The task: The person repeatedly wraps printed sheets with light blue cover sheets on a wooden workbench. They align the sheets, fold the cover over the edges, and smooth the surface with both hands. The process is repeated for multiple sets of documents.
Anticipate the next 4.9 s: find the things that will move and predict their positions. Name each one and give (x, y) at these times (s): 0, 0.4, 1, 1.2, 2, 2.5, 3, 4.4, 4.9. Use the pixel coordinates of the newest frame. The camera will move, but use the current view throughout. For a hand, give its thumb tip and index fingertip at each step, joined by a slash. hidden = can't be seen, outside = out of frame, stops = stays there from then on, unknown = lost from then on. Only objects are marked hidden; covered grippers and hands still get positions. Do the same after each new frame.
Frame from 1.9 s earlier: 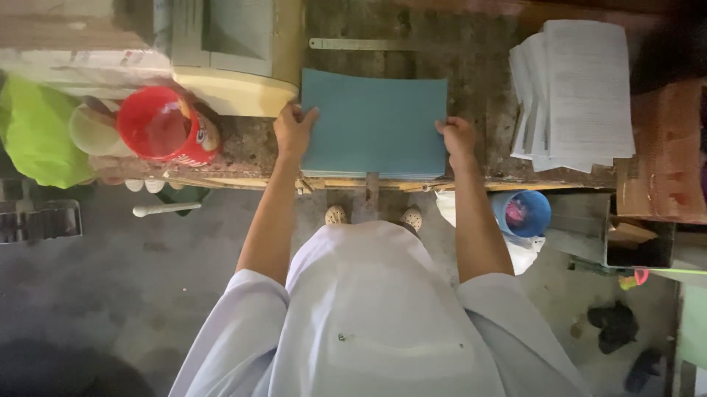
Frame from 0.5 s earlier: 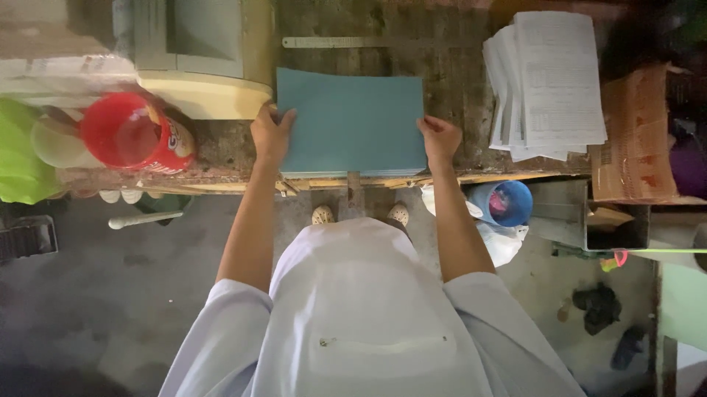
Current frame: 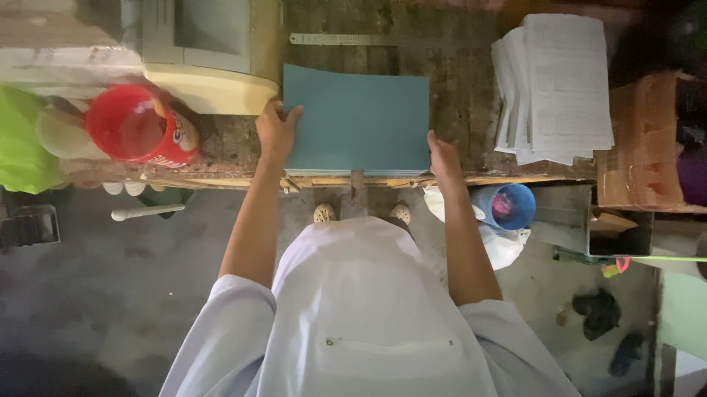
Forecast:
left hand: (298, 107)/(282, 109) (298, 107)/(282, 109) (290, 119)/(294, 129) (297, 113)/(290, 123) (289, 122)/(282, 126) (290, 122)/(280, 131) (286, 124)/(280, 133) (286, 114)/(265, 113) (319, 95)/(305, 69)
right hand: (431, 133)/(430, 143) (429, 133)/(429, 141) (426, 110)/(433, 122) (432, 103)/(431, 120) (441, 92)/(437, 116) (441, 82)/(433, 107) (446, 103)/(434, 126) (446, 81)/(441, 92) (452, 95)/(453, 107)

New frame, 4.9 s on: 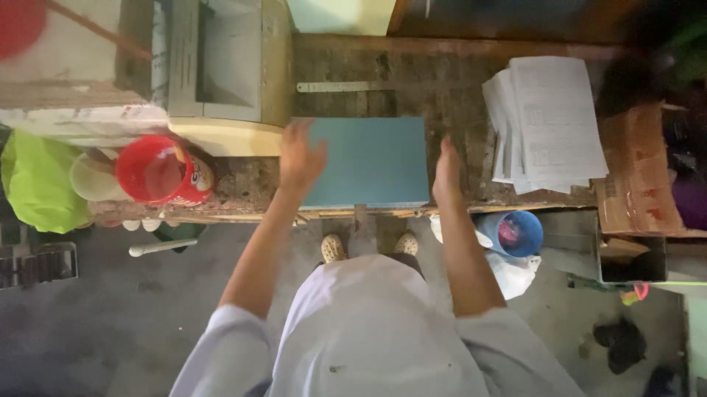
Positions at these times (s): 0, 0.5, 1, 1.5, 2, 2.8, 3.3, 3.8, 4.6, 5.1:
left hand: (323, 140)/(311, 118) (372, 126)/(359, 104) (296, 197)/(280, 184) (314, 191)/(291, 184) (310, 133)/(315, 113) (310, 123)/(302, 121) (304, 123)/(303, 114) (302, 123)/(302, 114) (407, 127)/(406, 119) (407, 127)/(404, 106)
right hand: (446, 135)/(449, 145) (443, 187)/(447, 197) (417, 138)/(428, 148) (409, 140)/(430, 155) (341, 199)/(344, 163) (319, 210)/(304, 187) (307, 212)/(295, 198) (300, 206)/(289, 196) (443, 200)/(429, 215) (445, 190)/(434, 197)

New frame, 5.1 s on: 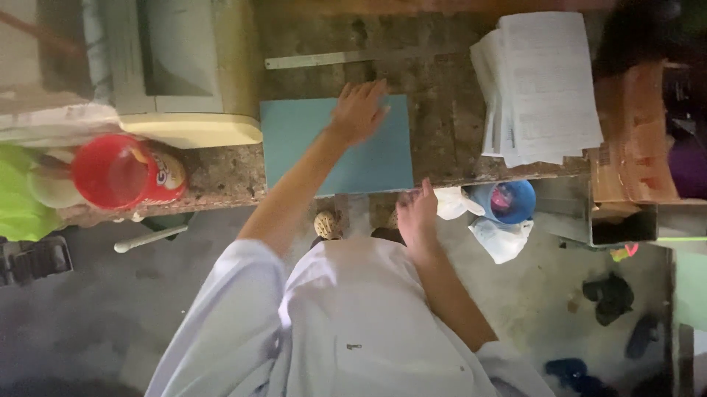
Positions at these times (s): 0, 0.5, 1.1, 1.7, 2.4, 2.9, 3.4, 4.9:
left hand: (387, 107)/(383, 83) (299, 175)/(288, 148) (376, 123)/(366, 94) (406, 96)/(395, 111) (412, 91)/(392, 115) (415, 87)/(390, 109) (360, 140)/(361, 119) (291, 187)/(319, 173)
right hand: (428, 178)/(419, 182) (437, 166)/(434, 185) (432, 185)/(409, 186) (440, 178)/(410, 184) (446, 177)/(412, 185) (441, 183)/(408, 178) (376, 201)/(378, 196) (422, 191)/(397, 180)

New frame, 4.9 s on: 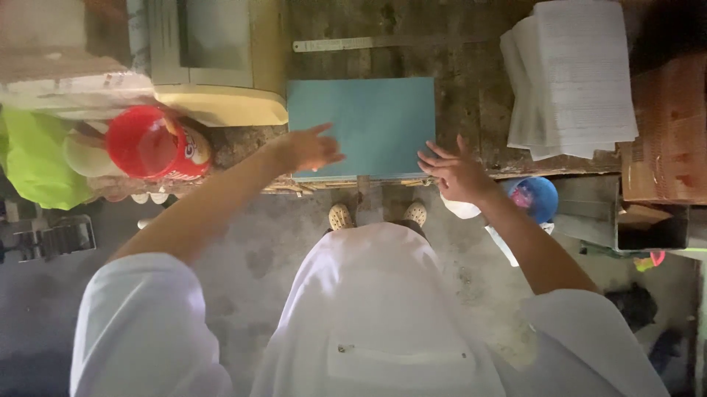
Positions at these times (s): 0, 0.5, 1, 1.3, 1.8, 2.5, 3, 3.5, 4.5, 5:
short steel ruler: (363, 191) (363, 191) (365, 194) (400, 235) (369, 186) (364, 157) stops
left hand: (311, 170)/(340, 157) (360, 161)/(398, 164) (346, 154)/(398, 164) (351, 156)/(399, 162) (364, 159)/(401, 154) (357, 140)/(397, 147) (355, 168)/(365, 122) (337, 144)/(328, 114) (370, 151)/(366, 120) (427, 138)/(419, 106)
right hand: (442, 179)/(418, 167) (426, 184)/(417, 166) (359, 205)/(366, 212) (426, 248)/(428, 250) (367, 209)/(376, 212) (355, 182)/(361, 185) (398, 179)/(400, 177) (376, 141)/(376, 116) (393, 108)/(407, 81) (546, 140)/(555, 122)

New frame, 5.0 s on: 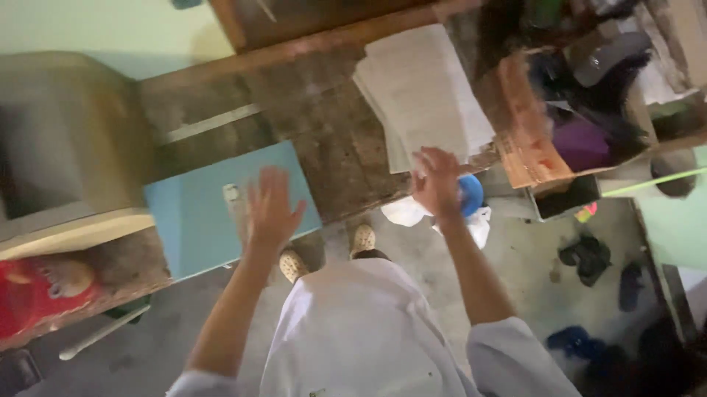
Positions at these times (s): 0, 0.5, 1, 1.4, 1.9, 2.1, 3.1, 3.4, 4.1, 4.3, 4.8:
left hand: (303, 201)/(284, 174) (405, 164)/(434, 141) (425, 137)/(427, 132) (422, 126)/(425, 127) (423, 124)/(426, 127) (428, 126)/(426, 129) (432, 156)/(432, 129) (427, 153)/(429, 132) (425, 143)/(438, 134) (430, 143)/(439, 122) (436, 143)/(439, 122)
right hand: (412, 170)/(412, 153) (437, 166)/(440, 139) (444, 149)/(448, 147) (446, 149)/(444, 137) (442, 153)/(443, 139) (442, 155)/(443, 135) (443, 158)/(448, 142) (441, 159)/(443, 134) (441, 159)/(444, 140) (441, 161)/(448, 143) (448, 148)/(448, 141)

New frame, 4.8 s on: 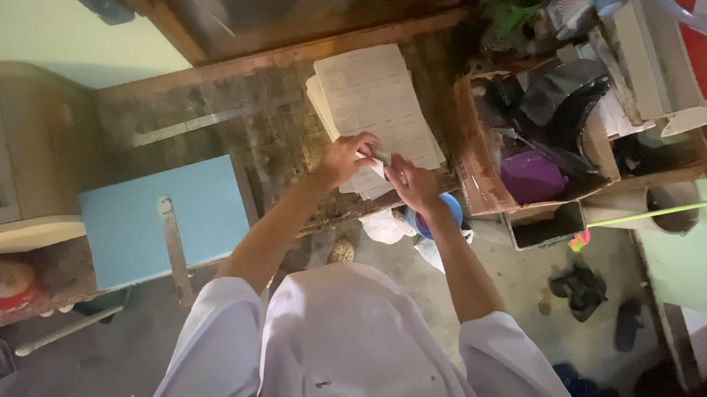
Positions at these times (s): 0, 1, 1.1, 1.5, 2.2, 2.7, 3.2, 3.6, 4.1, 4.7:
printed sheets with blue cover: (376, 107) (375, 106) (374, 106) (375, 106) (375, 106) (376, 106) (374, 106) (371, 105) (372, 102) (389, 132)
left hand: (377, 165)/(378, 144) (377, 164)/(378, 144) (378, 166)/(380, 145) (378, 166)/(379, 146) (378, 161)/(381, 145) (389, 169)/(386, 125) (367, 154)/(364, 152) (359, 149)/(366, 145) (379, 133)/(385, 134) (319, 127)/(305, 123)
right hand: (385, 171)/(390, 164) (387, 169)/(389, 163) (385, 169)/(388, 162) (385, 170)/(390, 162) (382, 168)/(390, 161) (387, 166)/(392, 156) (385, 173)/(394, 157) (415, 153)/(409, 145) (410, 127)/(420, 117) (445, 140)/(488, 147)

